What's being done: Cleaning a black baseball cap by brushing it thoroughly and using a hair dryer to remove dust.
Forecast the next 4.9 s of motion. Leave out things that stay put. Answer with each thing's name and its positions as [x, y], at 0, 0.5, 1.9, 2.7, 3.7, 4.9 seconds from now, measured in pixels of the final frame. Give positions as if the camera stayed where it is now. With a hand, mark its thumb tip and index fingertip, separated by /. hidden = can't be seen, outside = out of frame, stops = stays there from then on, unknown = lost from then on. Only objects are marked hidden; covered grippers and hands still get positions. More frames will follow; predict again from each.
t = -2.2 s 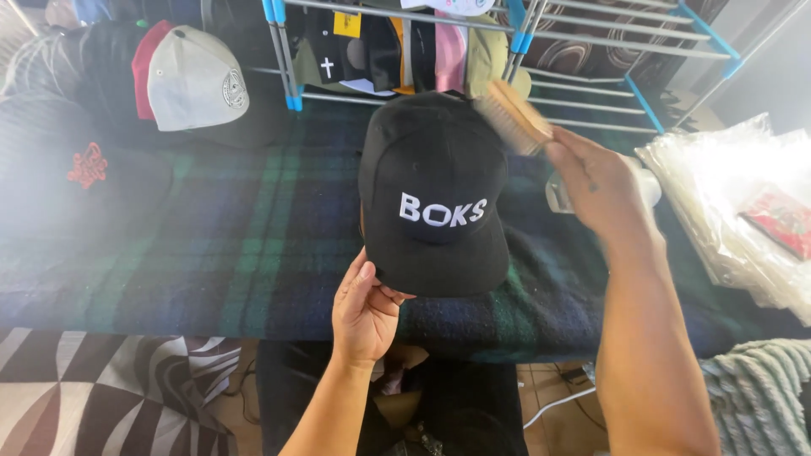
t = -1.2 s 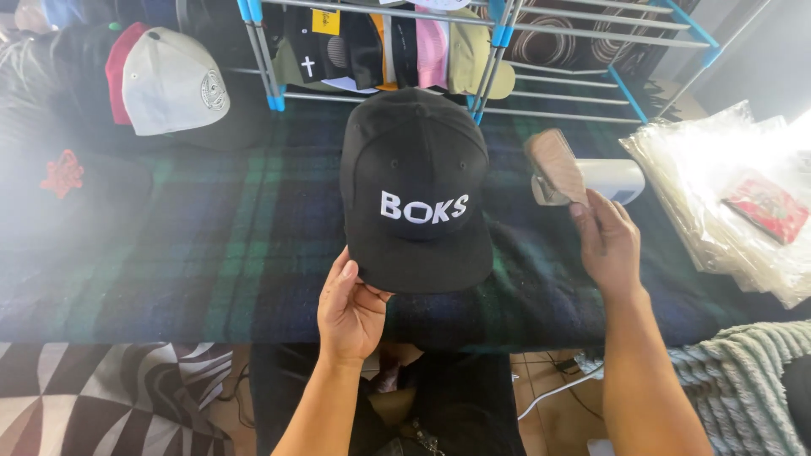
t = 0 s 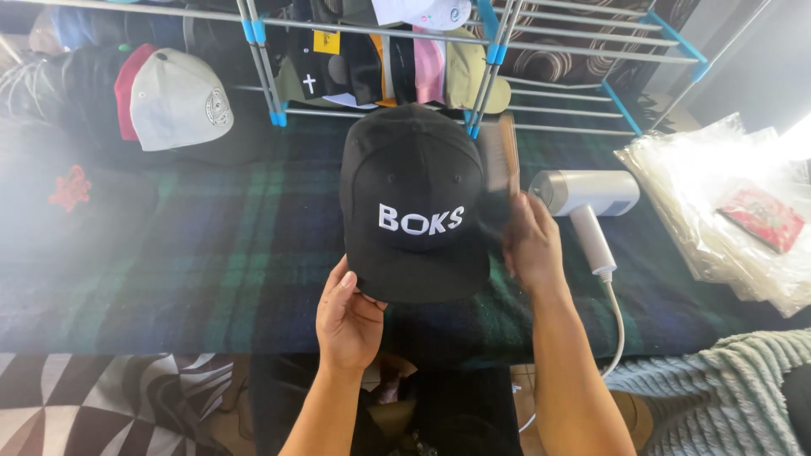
wooden brush: [507, 175] [444, 169] [324, 198] [306, 213] [234, 218] [194, 233]
white corded hair dryer: [584, 199] [584, 199] [584, 199] [584, 199] [585, 190] [205, 36]
left hand: [351, 276]/[357, 249] [440, 247]/[427, 188] [305, 224]/[310, 206] [296, 204]/[296, 223] [227, 217]/[200, 204] [247, 108]/[244, 109]
right hand: [511, 197]/[498, 205] [455, 237]/[470, 207] [480, 209]/[475, 208] [483, 215]/[476, 216] [586, 235]/[591, 213] [474, 158]/[475, 136]

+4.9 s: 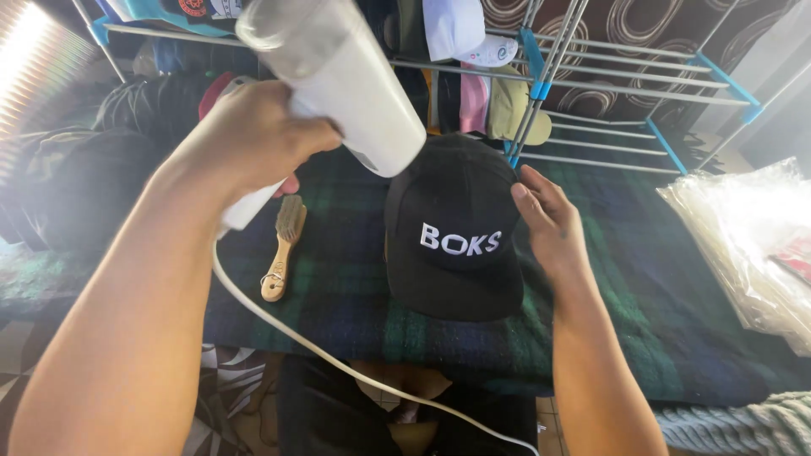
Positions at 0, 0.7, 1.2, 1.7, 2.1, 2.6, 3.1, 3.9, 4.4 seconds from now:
white corded hair dryer: [332, 82] [425, 101] [399, 110] [327, 158] [328, 206] [326, 200] [310, 152] [410, 83] [333, 153]
left hand: [334, 134]/[326, 134] [389, 114]/[353, 115] [367, 131]/[341, 133] [330, 195]/[322, 208] [336, 239]/[334, 248] [332, 231]/[331, 243] [320, 181]/[312, 188] [386, 101]/[368, 78] [330, 176]/[325, 193]
right hand: [521, 188]/[521, 168] [517, 161]/[506, 152] [511, 161]/[499, 150] [514, 162]/[503, 151] [512, 161]/[501, 149] [508, 159]/[496, 147] [508, 160]/[498, 150] [512, 168]/[488, 155] [511, 161]/[495, 147]

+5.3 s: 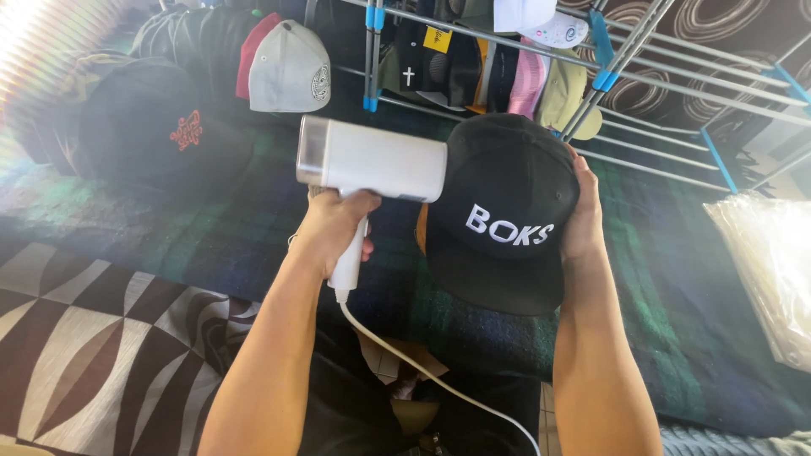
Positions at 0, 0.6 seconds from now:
white corded hair dryer: [369, 167] [514, 80]
left hand: [374, 201]/[368, 212] [465, 105]/[435, 120]

